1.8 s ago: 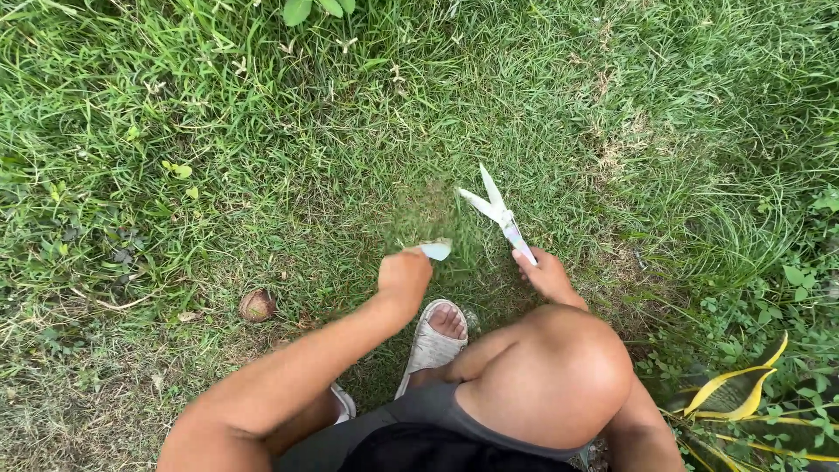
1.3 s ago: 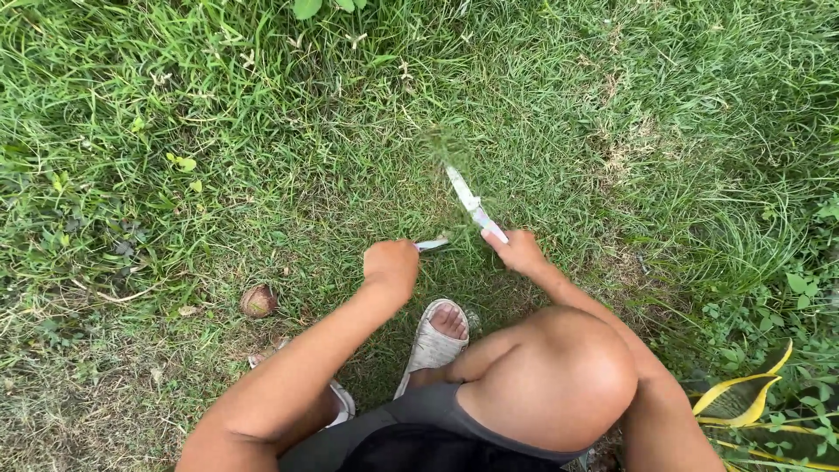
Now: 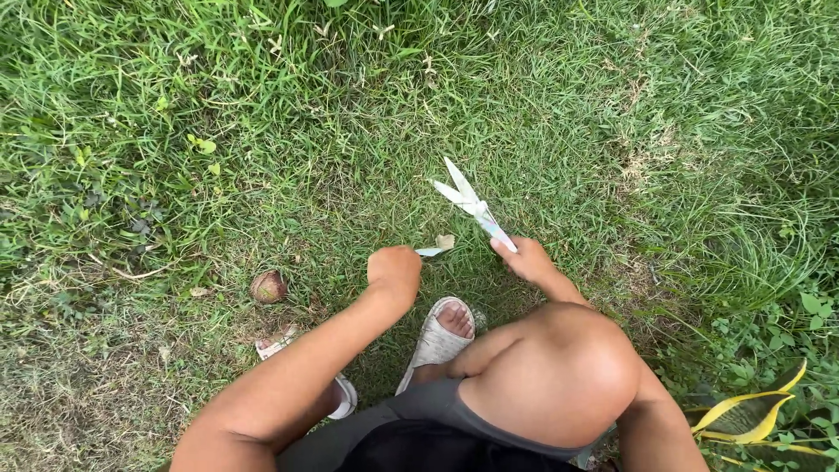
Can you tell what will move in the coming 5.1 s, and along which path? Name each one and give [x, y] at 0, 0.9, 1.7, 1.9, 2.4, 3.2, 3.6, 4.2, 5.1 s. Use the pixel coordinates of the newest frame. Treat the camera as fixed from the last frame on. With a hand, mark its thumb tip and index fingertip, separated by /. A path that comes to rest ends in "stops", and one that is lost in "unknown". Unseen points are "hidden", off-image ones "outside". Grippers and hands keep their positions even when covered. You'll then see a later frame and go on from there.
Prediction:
white grass shears: [481, 212] [458, 214] [441, 204] [463, 216] [449, 195] [468, 177] [481, 197] [483, 161] [458, 144]
small light-blue garden trowel: [425, 252] [413, 245] [413, 242] [413, 236] [415, 216] [419, 191] [421, 192] [444, 183] [437, 182]
left hand: [399, 269]/[398, 263] [394, 267]/[386, 248] [391, 265]/[386, 254] [391, 252]/[386, 247] [388, 238]/[380, 224] [396, 218]/[385, 201] [401, 216]/[388, 202] [431, 212]/[414, 188] [418, 207]/[406, 190]
right hand: [494, 242]/[504, 254] [475, 235]/[491, 249] [453, 226]/[474, 243] [478, 243]/[492, 258] [461, 224]/[472, 242] [468, 195]/[472, 218] [482, 228]/[486, 246] [484, 179]/[486, 204] [461, 158]/[461, 182]

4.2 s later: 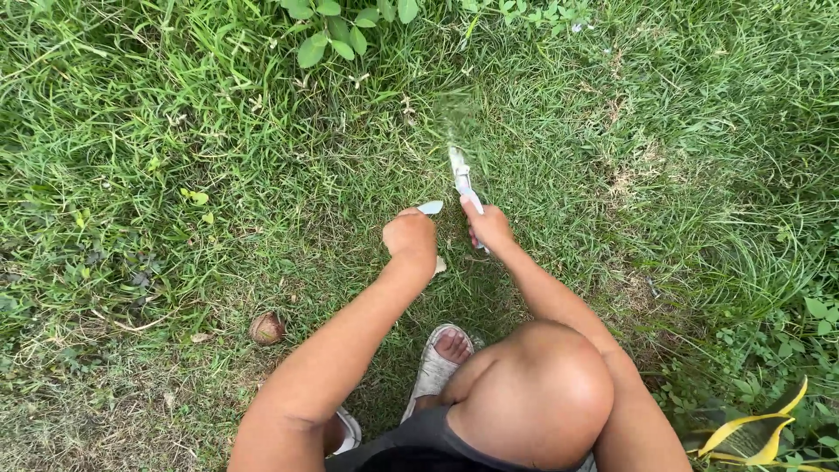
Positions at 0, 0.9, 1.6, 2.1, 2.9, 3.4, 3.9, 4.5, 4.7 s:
white grass shears: [463, 184] [438, 170] [439, 162] [446, 163] [460, 174] [461, 154] [466, 153] [453, 130] [466, 166]
left hand: [417, 237]/[399, 216] [404, 233]/[391, 218] [401, 235]/[387, 220] [398, 236]/[387, 217] [397, 237]/[388, 221] [401, 228]/[386, 211] stops
right hand: [466, 201]/[471, 224] [442, 183]/[445, 205] [434, 169]/[439, 190] [442, 180]/[448, 195] [466, 200]/[472, 222] [460, 174]/[464, 193] [462, 169]/[469, 188] [449, 142]/[463, 170] [468, 201]/[472, 212]

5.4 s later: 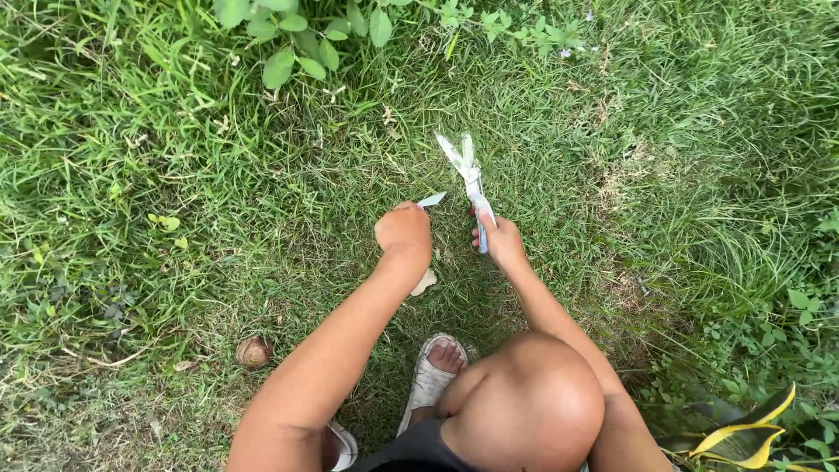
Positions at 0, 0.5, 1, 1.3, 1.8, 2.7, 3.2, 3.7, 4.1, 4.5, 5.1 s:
white grass shears: [472, 180] [485, 192] [482, 159] [479, 173] [503, 183] [492, 143] [494, 146] [506, 182] [498, 175] [504, 156] [499, 156]
small light-blue garden trowel: [429, 201] [430, 200] [440, 191] [438, 191] [450, 183] [451, 182] [451, 184] [469, 179] [469, 173] stops
left hand: [409, 230]/[396, 209] [409, 225]/[403, 216] [422, 209]/[407, 197] [417, 213]/[402, 197] [428, 210]/[416, 189] [432, 203]/[418, 188] [433, 201]/[419, 187] [453, 197]/[448, 189] [451, 198]/[446, 185] [449, 197]/[444, 183] [452, 188]/[439, 176]
right hand: [482, 213]/[476, 219] [492, 224]/[488, 240] [484, 169]/[478, 190] [485, 191]/[486, 214] [505, 210]/[500, 223] [486, 154]/[488, 173] [489, 167]/[491, 187] [504, 204]/[496, 221] [492, 188]/[490, 215] [496, 173]/[493, 190] [495, 170]/[495, 199]

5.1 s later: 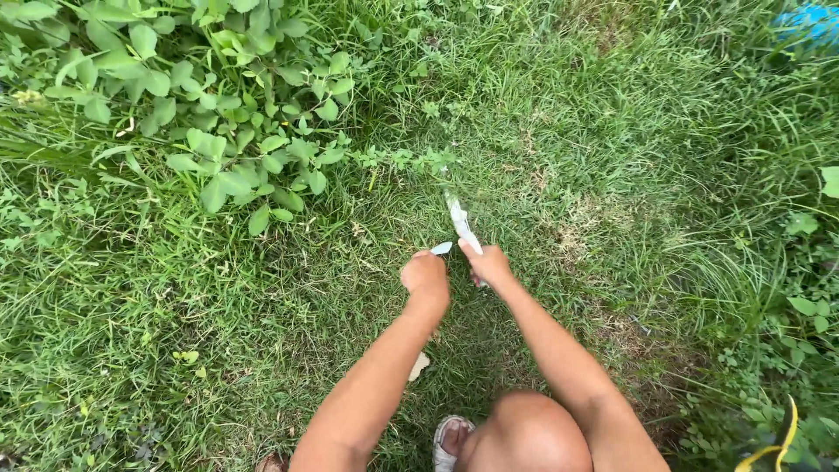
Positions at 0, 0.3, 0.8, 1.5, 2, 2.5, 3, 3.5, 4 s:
white grass shears: [463, 228] [487, 256] [469, 205] [456, 190] [472, 230] [449, 209] [444, 211] [432, 209] [432, 215]
small light-blue garden trowel: [439, 249] [440, 241] [442, 233] [434, 228] [420, 247] [413, 240] [409, 244] stops
left hand: [428, 268]/[414, 260] [428, 258]/[421, 252] [431, 255]/[419, 244] [427, 251]/[413, 239] [410, 259]/[401, 260] [402, 261]/[394, 253] [402, 267]/[392, 257] [398, 272]/[388, 264] [395, 273]/[382, 262]
right hand: [463, 242]/[472, 267] [490, 273]/[488, 289] [466, 217]/[477, 242] [450, 198]/[455, 220] [471, 257]/[475, 265] [449, 219]/[455, 238] [441, 220]/[450, 243] [432, 222]/[442, 240] [432, 233]/[443, 247]

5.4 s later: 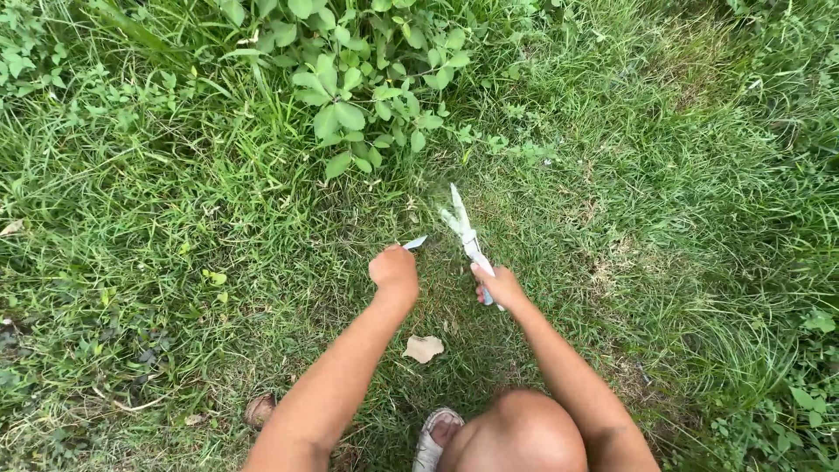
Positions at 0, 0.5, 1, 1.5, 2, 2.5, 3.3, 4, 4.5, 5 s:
white grass shears: [471, 244] [438, 210] [476, 247] [434, 215] [483, 265] [442, 234] [436, 230] [450, 238] [430, 208] [471, 265]
small light-blue garden trowel: [412, 244] [413, 242] [408, 249] [406, 247] [403, 263] [400, 264] [399, 260] [404, 246] [404, 242] [388, 277]
left hand: [400, 262]/[392, 259] [402, 264]/[389, 256] [394, 275]/[381, 263] [394, 265]/[378, 264] [391, 284]/[379, 278] [394, 290]/[381, 280] [390, 281]/[380, 276] [391, 273]/[384, 265] [396, 267]/[382, 258] [376, 298]/[361, 294]
right hand: [473, 265]/[476, 277] [434, 214]/[445, 238] [484, 272]/[487, 290] [429, 223]/[444, 244] [492, 296]/[492, 303] [442, 251]/[448, 264] [437, 242]/[445, 254] [453, 258]/[462, 270] [420, 210]/[438, 225] [481, 293]/[487, 305]

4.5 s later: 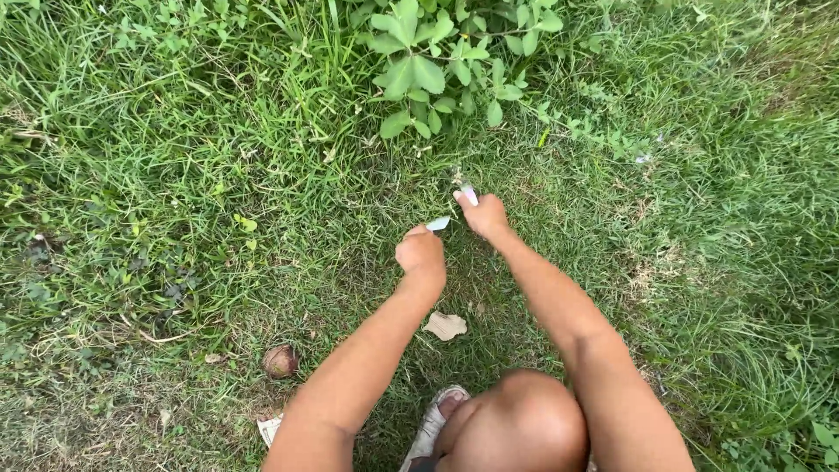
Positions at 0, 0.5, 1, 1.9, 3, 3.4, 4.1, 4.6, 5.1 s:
white grass shears: [468, 194] [499, 260] [461, 245] [461, 299] [470, 283] [506, 318] [473, 307] [454, 284] [450, 285]
small light-blue garden trowel: [435, 224] [413, 256] [406, 257] [396, 327] [410, 337] [409, 326] [401, 316] [388, 312] [388, 314]
left hand: [423, 248]/[410, 236] [398, 276]/[383, 268] [391, 280]/[379, 269] [388, 351]/[376, 338] [397, 361]/[391, 341] [399, 348]/[394, 331] [381, 339]/[372, 325] [375, 339]/[364, 327] [372, 342]/[360, 326]
right hand: [458, 194]/[472, 213] [505, 290]/[507, 302] [462, 264]/[475, 280] [473, 332]/[483, 346] [478, 315]/[494, 326] [520, 352]/[524, 357] [485, 347]/[496, 347] [465, 322]/[477, 321] [463, 315]/[484, 328]

